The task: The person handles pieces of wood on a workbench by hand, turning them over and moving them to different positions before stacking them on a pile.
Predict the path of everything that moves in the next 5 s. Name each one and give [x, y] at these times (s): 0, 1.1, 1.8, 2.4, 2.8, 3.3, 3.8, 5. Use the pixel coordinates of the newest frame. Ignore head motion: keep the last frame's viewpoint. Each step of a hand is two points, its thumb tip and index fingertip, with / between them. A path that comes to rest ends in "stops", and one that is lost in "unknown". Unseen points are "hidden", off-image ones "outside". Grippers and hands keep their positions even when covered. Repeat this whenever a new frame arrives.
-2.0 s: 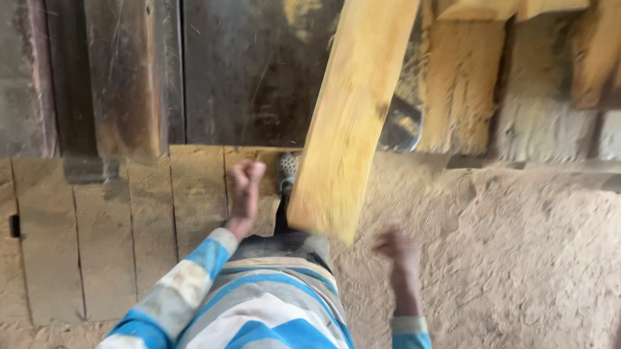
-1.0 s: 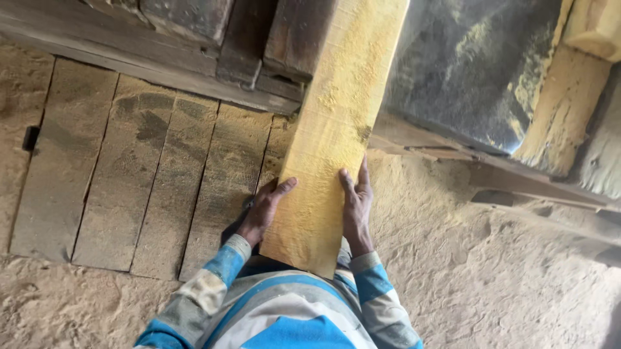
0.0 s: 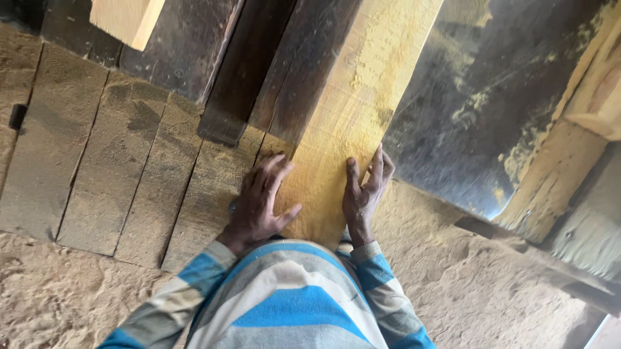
yellow wooden plank with a dark knot: [357, 102] [364, 65] [386, 27] outside outside outside [393, 172] [327, 185]
left hand: [302, 208]/[290, 163] [318, 94]/[335, 77] [341, 124]/[325, 82] [364, 35]/[374, 26] [326, 114]/[339, 93] [324, 126]/[336, 101] [337, 246]/[336, 236] [280, 284]/[286, 271]
right hand: [350, 162]/[379, 146] [378, 51]/[415, 33] [380, 56]/[411, 40] outside outside outside [370, 235]/[387, 214] [320, 261]/[336, 243]

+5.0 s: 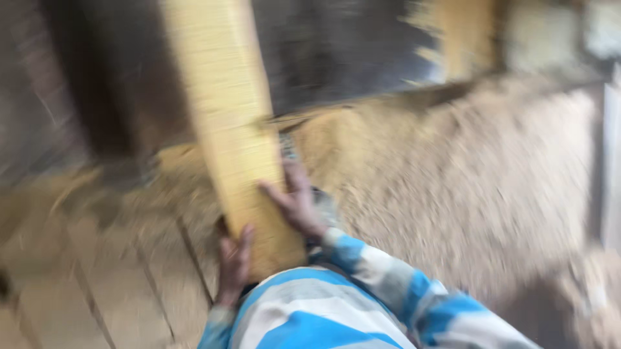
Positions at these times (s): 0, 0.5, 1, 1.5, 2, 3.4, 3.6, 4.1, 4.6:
yellow wooden plank with a dark knot: [231, 121] [249, 143] [246, 102] [182, 47] [165, 14] outside [251, 80] [251, 132] [241, 93]
right hand: [262, 183]/[267, 160] [276, 161]/[275, 134] [276, 115]/[280, 91] [222, 76]/[227, 44] [213, 67]/[223, 34] [240, 56]/[245, 12] [300, 143]/[296, 123] [273, 160]/[276, 133] [268, 146]/[272, 116]

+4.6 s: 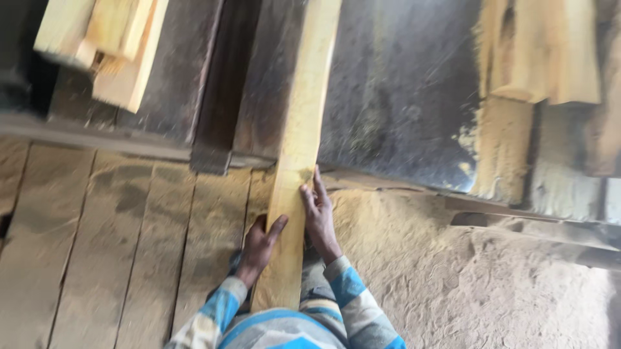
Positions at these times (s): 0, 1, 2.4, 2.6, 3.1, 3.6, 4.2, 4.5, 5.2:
yellow wooden plank with a dark knot: [301, 141] [320, 49] outside outside outside [362, 160] [498, 197] [501, 170] [360, 142]
left hand: [284, 216]/[283, 212] [297, 201]/[296, 158] [282, 30]/[280, 1] [280, 84]/[267, 48] [284, 89]/[269, 62] [348, 234]/[328, 223] [442, 159]/[474, 193] [461, 119]/[476, 136] [349, 189]/[336, 175]
right hand: [305, 188]/[316, 167] [330, 138]/[333, 114] outside outside outside [358, 195]/[365, 174] [480, 162]/[448, 146] [481, 156]/[453, 136] [362, 164]/[375, 143]

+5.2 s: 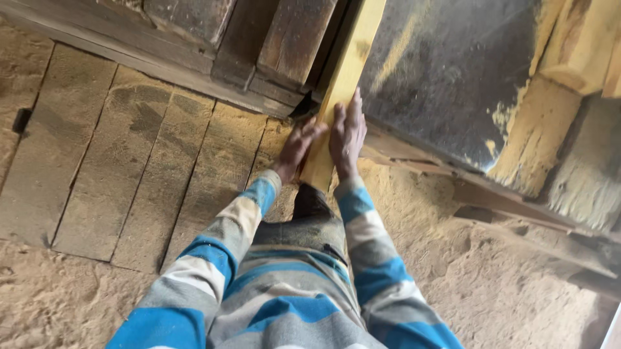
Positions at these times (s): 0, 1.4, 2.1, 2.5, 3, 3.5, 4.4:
yellow wooden plank with a dark knot: [344, 82] outside outside outside outside outside outside
left hand: [321, 126]/[315, 115] [354, 46]/[365, 71] [357, 2]/[370, 21] outside/[372, 4] outside outside/[361, 11] [315, 130]/[303, 112]
right hand: [341, 105]/[360, 89] outside outside outside outside outside outside

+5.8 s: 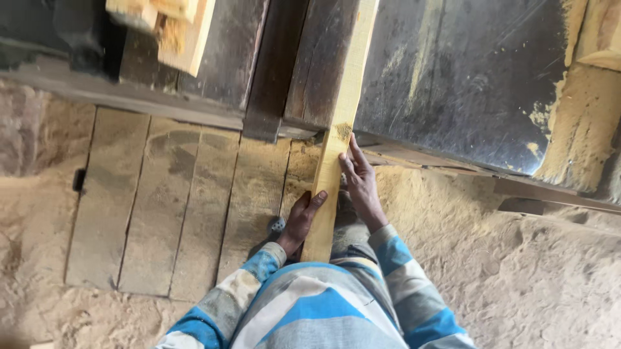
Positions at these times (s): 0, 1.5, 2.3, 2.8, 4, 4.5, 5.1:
yellow wooden plank with a dark knot: [340, 126] [360, 63] outside hidden hidden hidden hidden
pale wooden plank with bluish streaks and a bark edge: outside outside outside outside [566, 109] [477, 142] [375, 93]
left hand: [322, 194]/[328, 196] [341, 157]/[345, 145] [333, 53]/[343, 44] [415, 105]/[416, 102] [389, 154]/[375, 149] [385, 219]/[387, 219] [332, 195]/[337, 194]
right hand: [344, 159]/[353, 138] [362, 149]/[370, 119] [355, 37]/[356, 13] [411, 30]/[412, 24] [454, 225]/[442, 222] [430, 191]/[446, 173] [370, 157]/[390, 139]

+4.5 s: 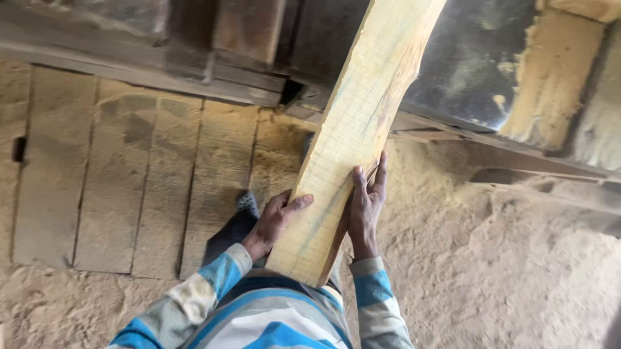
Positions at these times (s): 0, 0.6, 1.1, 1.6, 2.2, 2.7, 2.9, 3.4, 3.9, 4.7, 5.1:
pale wooden plank with bluish streaks and a bark edge: [357, 126] [288, 82] [287, 38] outside outside outside outside outside outside outside [330, 103]
left hand: [306, 202]/[315, 201] [251, 174]/[265, 173] [252, 148]/[260, 147] [229, 102]/[217, 78] [242, 121]/[220, 57] [243, 77]/[232, 32] [238, 44]/[233, 8] outside [216, 38]/outside [293, 100]/[270, 67] [288, 196]/[294, 195]
right hand: [356, 173]/[380, 154] [294, 135]/[321, 114] [292, 106]/[319, 89] [290, 48]/[319, 27] [288, 9]/outside [292, 38]/[314, 22] [293, 18]/[316, 3] outside outside [321, 96]/[345, 73] [328, 181]/[342, 160]

